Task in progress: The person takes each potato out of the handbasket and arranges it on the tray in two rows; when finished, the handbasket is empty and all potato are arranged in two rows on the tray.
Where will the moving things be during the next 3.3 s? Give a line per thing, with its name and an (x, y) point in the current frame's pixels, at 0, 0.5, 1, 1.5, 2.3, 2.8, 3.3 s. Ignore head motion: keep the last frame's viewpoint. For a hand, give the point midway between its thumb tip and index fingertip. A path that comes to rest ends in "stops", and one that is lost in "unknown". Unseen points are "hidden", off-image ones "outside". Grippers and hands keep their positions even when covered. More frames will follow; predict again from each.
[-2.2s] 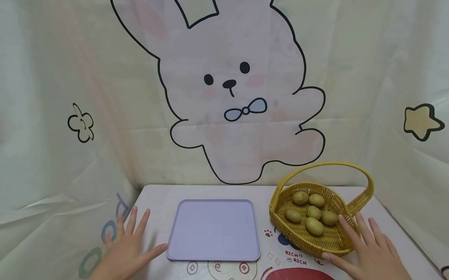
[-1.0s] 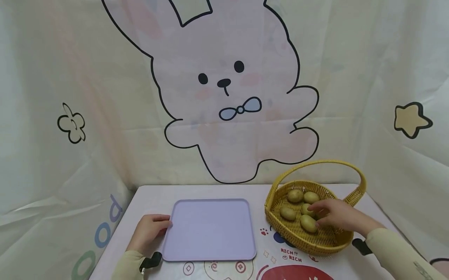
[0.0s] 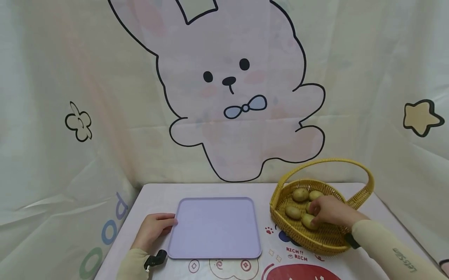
pale yellow potato: (310, 222) (309, 220) (303, 219) (251, 216) (201, 207) (196, 210) (194, 210)
right hand: (314, 220) (314, 219) (308, 221) (255, 216) (203, 208) (198, 210) (196, 210)

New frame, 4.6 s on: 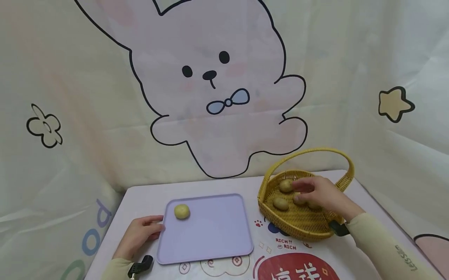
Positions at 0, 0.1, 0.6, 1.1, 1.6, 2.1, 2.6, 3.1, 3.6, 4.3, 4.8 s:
brownish oval potato: (287, 186) (287, 186) (286, 186) (287, 185) (281, 192) (281, 191) (286, 197) (244, 210) (209, 209) (204, 210) (203, 209)
right hand: (295, 193) (295, 189) (295, 183) (293, 184) (287, 192) (286, 192) (292, 199) (250, 210) (215, 211) (208, 212) (207, 210)

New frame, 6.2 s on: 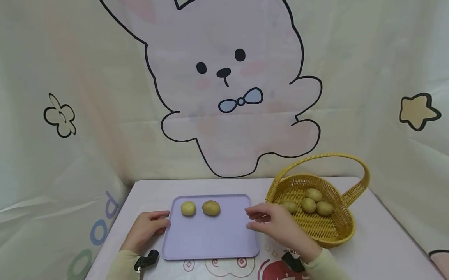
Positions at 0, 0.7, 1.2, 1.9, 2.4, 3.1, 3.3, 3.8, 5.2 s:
small yellow potato: (288, 207) (288, 207) (288, 207) (288, 207) (295, 201) (242, 216) (235, 211) stops
right hand: (249, 219) (298, 199) (293, 204) (292, 205) (296, 203) (245, 217) (238, 211) stops

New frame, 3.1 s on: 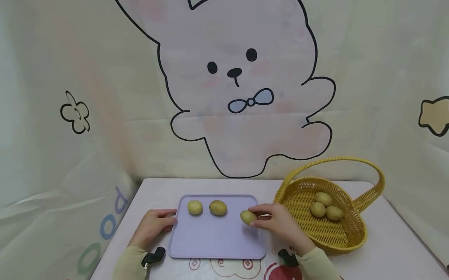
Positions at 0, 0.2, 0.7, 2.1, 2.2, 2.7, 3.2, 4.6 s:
small yellow potato: (249, 218) (242, 212) (241, 209) stops
right hand: (252, 219) (245, 213) (243, 210) (244, 209) (244, 209) (243, 208) (250, 225) (331, 197)

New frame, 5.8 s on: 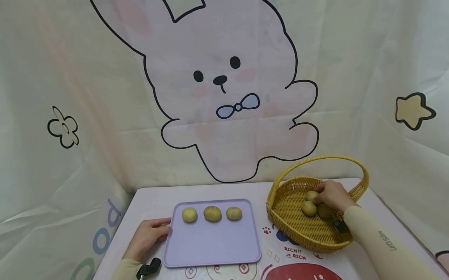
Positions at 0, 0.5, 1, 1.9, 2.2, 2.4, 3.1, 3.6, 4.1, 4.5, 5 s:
plump yellow potato: (314, 198) (304, 202) (252, 221) (188, 236) (185, 239) stops
right hand: (319, 196) (309, 202) (257, 222) (188, 238) (185, 240) (185, 241) (185, 241) (186, 240) (219, 240) (300, 224) (326, 209)

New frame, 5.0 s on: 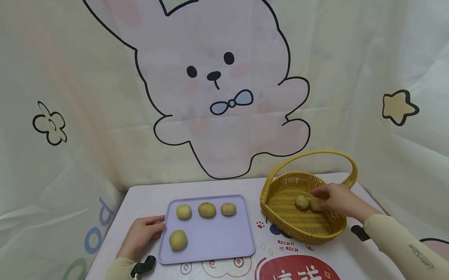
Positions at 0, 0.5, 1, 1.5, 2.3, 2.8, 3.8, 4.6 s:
yellow oval potato: (318, 205) (317, 204) (317, 204) (317, 204) (292, 209) (231, 225) (204, 234) (202, 235)
right hand: (319, 202) (318, 203) (322, 206) (321, 207) (294, 209) (233, 225) (205, 236) (203, 236)

